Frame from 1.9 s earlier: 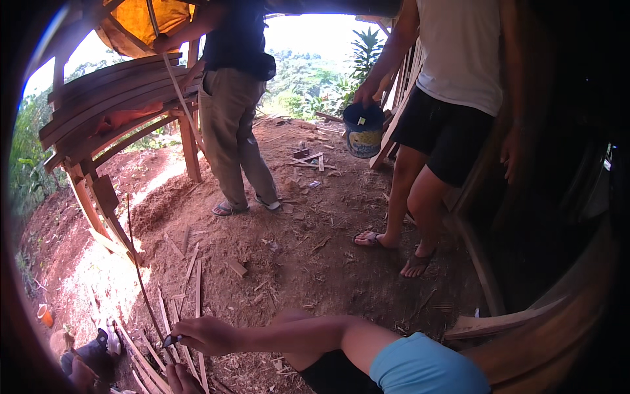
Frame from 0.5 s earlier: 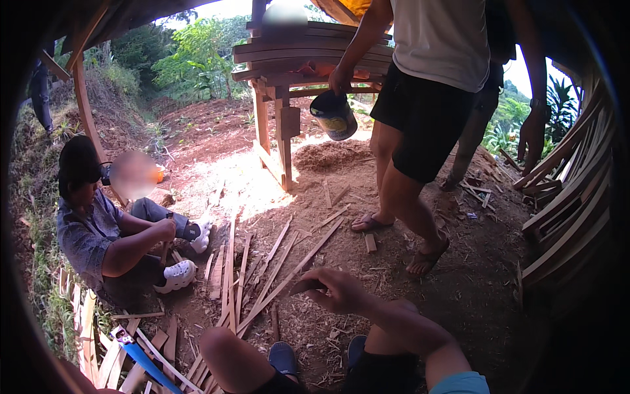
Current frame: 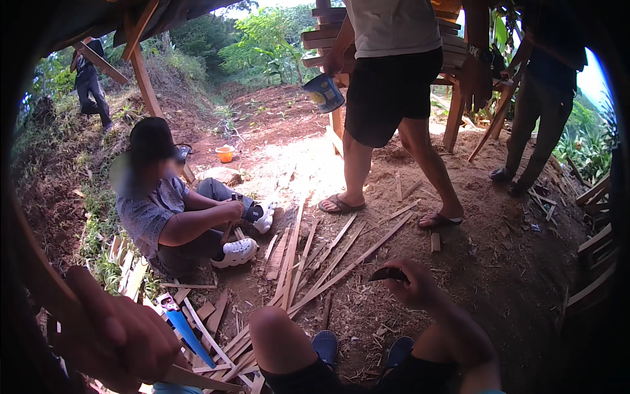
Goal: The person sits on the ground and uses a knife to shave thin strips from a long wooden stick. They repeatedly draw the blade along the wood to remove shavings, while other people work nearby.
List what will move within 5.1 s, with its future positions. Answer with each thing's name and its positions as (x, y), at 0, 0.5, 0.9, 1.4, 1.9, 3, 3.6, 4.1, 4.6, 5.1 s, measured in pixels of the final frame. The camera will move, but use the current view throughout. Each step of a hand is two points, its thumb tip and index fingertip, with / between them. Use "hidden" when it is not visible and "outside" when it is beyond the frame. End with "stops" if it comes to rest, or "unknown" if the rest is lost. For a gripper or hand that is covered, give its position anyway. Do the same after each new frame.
long flat wooden stick: (69, 310) (417, 248) (393, 263) (378, 249) (382, 248) (376, 259) (377, 259) (373, 254) (371, 257) (392, 265)
knife with wooden handle: (396, 274) (443, 281) (433, 272) (427, 259) (404, 252) (394, 255) (417, 241) (393, 250) (390, 253) (443, 216)
left hand: (52, 317)/(109, 327) (428, 251)/(414, 256) (393, 274)/(382, 279) (379, 261)/(375, 270) (382, 259)/(379, 265) (381, 274)/(379, 266) (378, 269)/(373, 275) (368, 258)/(373, 271) (367, 262)/(366, 274) (384, 274)/(377, 286)
right hand: (388, 282)/(389, 266) (437, 247)/(439, 240) (426, 255)/(428, 247) (426, 245)/(433, 235) (403, 256)/(409, 238) (393, 261)/(395, 252) (416, 246)/(419, 238) (394, 258)/(396, 246) (390, 261)/(394, 253) (436, 223)/(442, 221)

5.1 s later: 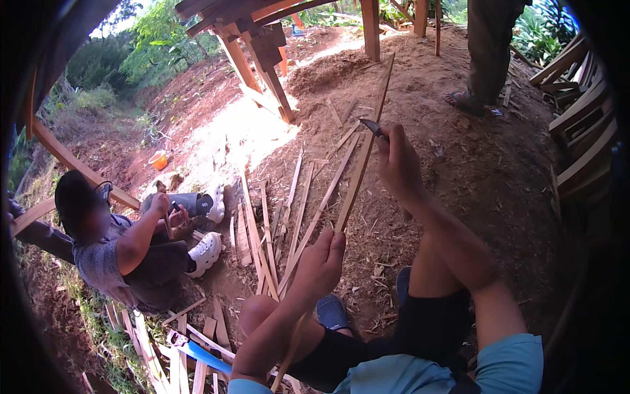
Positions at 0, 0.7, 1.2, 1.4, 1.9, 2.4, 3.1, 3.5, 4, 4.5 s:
long flat wooden stick: (344, 217) (321, 211) (320, 222) (313, 223) (311, 224) (319, 224) (325, 213) (327, 208) (324, 204) (312, 188)
knife with wooden handle: (381, 135) (342, 189) (347, 149) (336, 180) (357, 153) (363, 159) (346, 198) (352, 181) (348, 183) (357, 177)
left hand: (338, 233)/(337, 247) (317, 229)/(323, 245) (316, 238)/(321, 254) (308, 236)/(315, 255) (302, 238)/(314, 264) (298, 245)/(318, 272) (300, 245)/(316, 273) (298, 242)/(313, 273) (295, 239)/(319, 267) (287, 239)/(324, 261)
right hand: (375, 146)/(382, 141) (344, 196)/(347, 185) (346, 158)/(351, 151) (339, 188)/(342, 179) (355, 160)/(360, 157) (361, 167)/(366, 163) (344, 206)/(349, 193) (348, 187)/(355, 178) (341, 194)/(347, 178) (349, 186)/(349, 169)

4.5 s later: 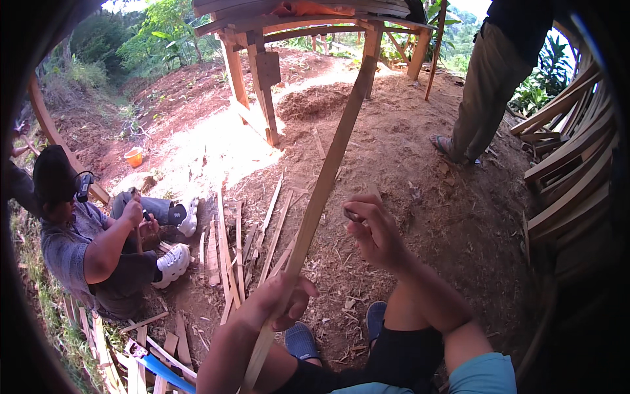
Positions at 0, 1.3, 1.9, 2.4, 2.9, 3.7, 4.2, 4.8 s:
long flat wooden stick: (311, 222) (341, 241) (349, 237) (356, 236) (339, 241) (338, 235) (334, 241) (339, 260)
knife with wooden handle: (356, 217) (367, 235) (377, 230) (384, 226) (372, 228) (369, 229) (366, 230) (377, 231)
left hand: (282, 271)/(315, 294) (325, 319)/(324, 330) (324, 335)/(317, 337) (337, 319)/(330, 321) (331, 309)/(331, 300) (325, 306)/(324, 300) (326, 307)/(324, 301) (333, 322)/(325, 318)
right hand: (348, 224)/(350, 208) (358, 238)/(361, 238) (370, 232)/(372, 230) (380, 227)/(379, 225) (371, 228)/(371, 226) (357, 239)/(362, 234) (355, 236)/(360, 234) (372, 227)/(374, 226)

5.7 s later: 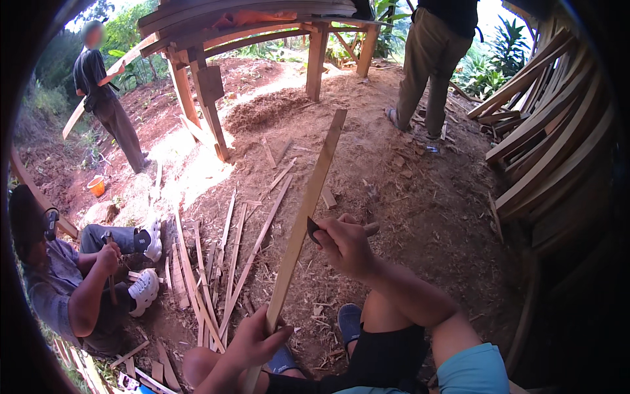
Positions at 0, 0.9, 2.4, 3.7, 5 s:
long flat wooden stick: (290, 258) (279, 252) (265, 265) (277, 271) (272, 283)
knife with wooden handle: (321, 233) (305, 238) (284, 262) (309, 239) (287, 275)
left hand: (291, 331)/(281, 325) (280, 324)/(275, 321) (277, 319)/(272, 317) (287, 328)/(277, 325) (285, 323)/(276, 320)
right hand: (319, 226)/(321, 225) (304, 228)/(306, 227) (285, 262)/(292, 260) (297, 244)/(304, 244) (284, 267)/(292, 266)

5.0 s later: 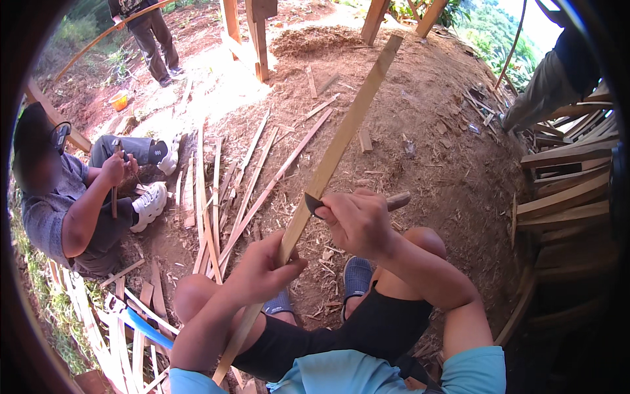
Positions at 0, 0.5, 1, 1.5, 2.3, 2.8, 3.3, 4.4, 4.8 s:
long flat wooden stick: (302, 214) (299, 215) (299, 208) (306, 207) (306, 212) (305, 187) (313, 187) (309, 188) (306, 179)
knife with wooden handle: (325, 208) (320, 207) (345, 179) (356, 168) (352, 175) (357, 159) (359, 171) (346, 182) (365, 164)
left hand: (306, 264)/(296, 259) (304, 261)/(294, 255) (302, 268)/(290, 263) (306, 271)/(293, 264) (301, 273)/(290, 268) (294, 264)/(286, 262) (295, 261)/(287, 257) (272, 243)/(296, 251) (272, 232)/(294, 240)
right hand: (323, 197)/(332, 198) (320, 202)/(328, 203) (339, 176)/(341, 178) (347, 166)/(350, 169) (350, 165)/(350, 168) (355, 154)/(358, 160) (343, 174)/(344, 168) (343, 185)/(348, 179) (359, 166)/(356, 159)

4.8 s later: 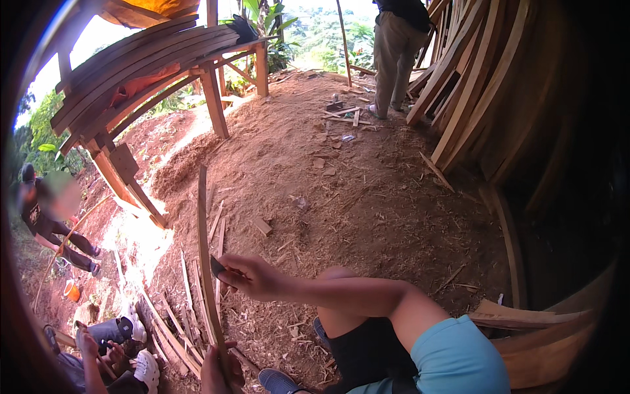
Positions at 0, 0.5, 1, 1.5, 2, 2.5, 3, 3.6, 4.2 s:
long flat wooden stick: (210, 300) (205, 305) (212, 324) (199, 325) (198, 324) (204, 324) (204, 323) (212, 324) (216, 321)
knife with wooden handle: (224, 272) (220, 272) (217, 300) (213, 315) (205, 316) (206, 311) (204, 310) (211, 312) (215, 319)
left hand: (212, 347)/(233, 343) (214, 347)/(229, 348) (215, 341)/(222, 345) (205, 346)/(208, 337) (198, 341)/(198, 324) (208, 342)/(203, 324) (208, 337)/(202, 319) (216, 347)/(210, 326) (217, 349)/(216, 329)
right hand: (220, 277)/(218, 273) (218, 277)/(201, 259) (221, 308)/(213, 299) (217, 321)/(212, 311) (208, 321)/(205, 312) (210, 318)/(210, 311) (207, 313)/(209, 306) (215, 319)/(213, 311) (217, 316)/(217, 308)

